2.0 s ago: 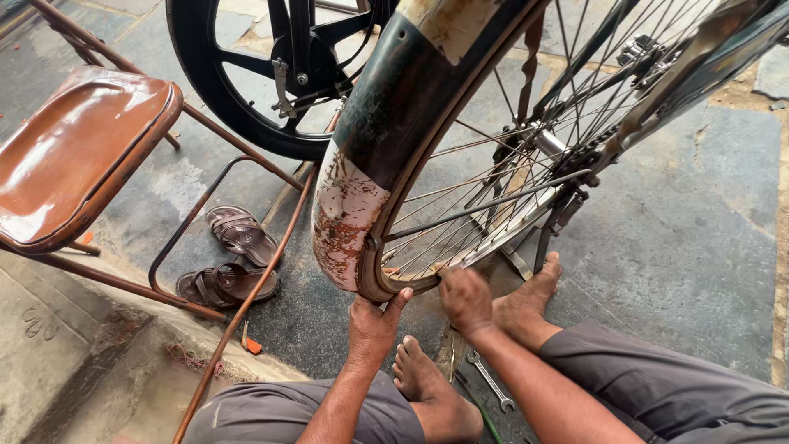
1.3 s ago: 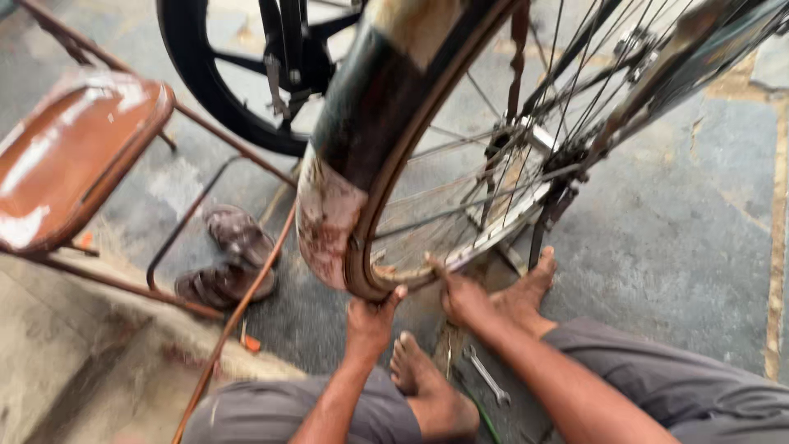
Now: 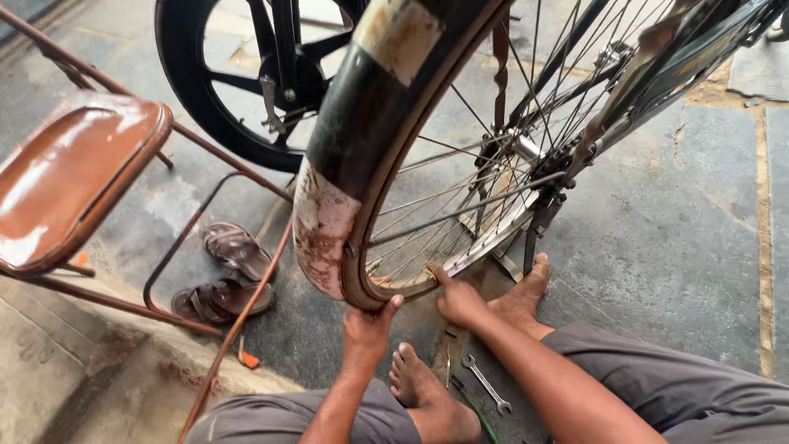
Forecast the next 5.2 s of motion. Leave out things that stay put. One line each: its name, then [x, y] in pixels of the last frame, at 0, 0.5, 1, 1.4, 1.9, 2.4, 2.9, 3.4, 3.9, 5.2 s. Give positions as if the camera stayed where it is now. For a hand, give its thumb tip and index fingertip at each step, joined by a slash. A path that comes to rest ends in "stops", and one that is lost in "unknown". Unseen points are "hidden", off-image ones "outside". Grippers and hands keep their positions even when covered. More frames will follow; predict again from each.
small brown piece of sandpaper: [433, 269] [436, 274] [421, 281] [419, 270] [425, 287] [424, 284] [431, 287] [427, 271] [454, 276] [439, 284]
left hand: [401, 295]/[389, 291] [401, 306]/[389, 318] [402, 302]/[391, 295] [402, 305]/[393, 304] [404, 301]/[390, 291] [406, 307]/[397, 303] [406, 308]/[397, 309] [403, 302]/[385, 286] [400, 300]/[380, 285] [400, 299]/[391, 298]
right hand: [445, 297]/[433, 258] [440, 320]/[440, 276] [429, 320]/[429, 277] [427, 318]/[429, 279] [425, 315]/[427, 273] [423, 321]/[426, 278] [427, 315]/[431, 271] [432, 294]/[428, 268] [449, 280]/[452, 274] [439, 302]/[436, 259]

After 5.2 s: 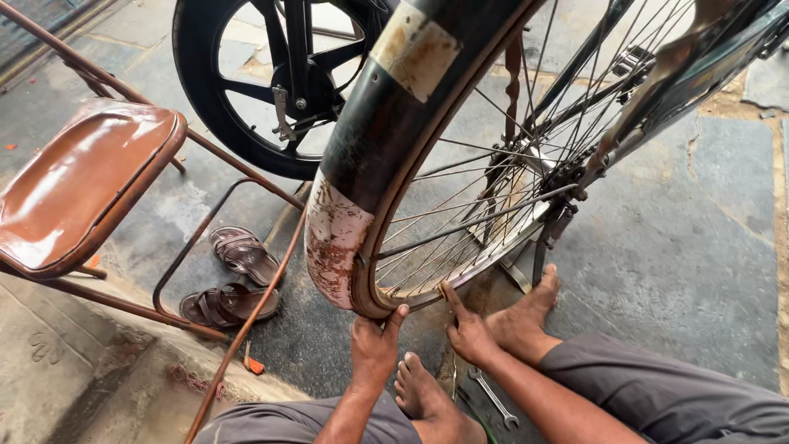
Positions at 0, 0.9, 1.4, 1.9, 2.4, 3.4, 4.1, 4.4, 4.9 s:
small brown piece of sandpaper: [444, 287] [442, 277] [451, 274] [433, 290] [422, 273] [463, 282] [425, 278] [423, 278] [435, 291]
right hand: [444, 305]/[441, 262] [449, 295]/[441, 266] [447, 293]/[446, 278] [428, 316]/[433, 273] [432, 319]/[429, 280] [463, 291]/[460, 279] [443, 306]/[430, 273] [444, 310]/[425, 276] [445, 316]/[436, 272]

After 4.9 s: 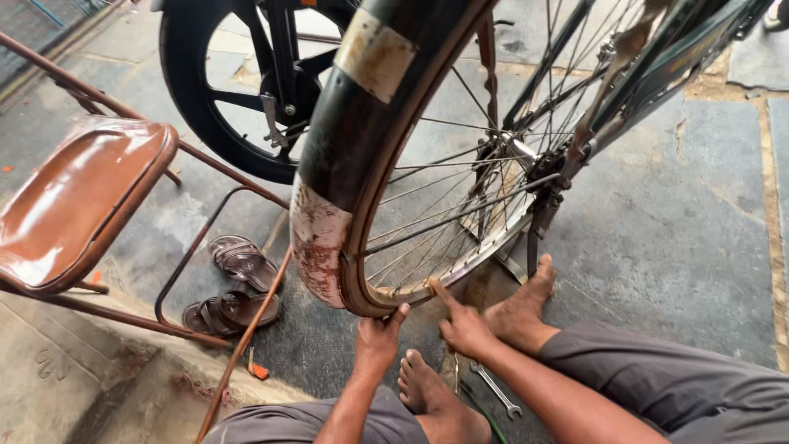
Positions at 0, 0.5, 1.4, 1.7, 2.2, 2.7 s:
small brown piece of sandpaper: [432, 285] [429, 275] [423, 288] [426, 289] [421, 271] [423, 271]

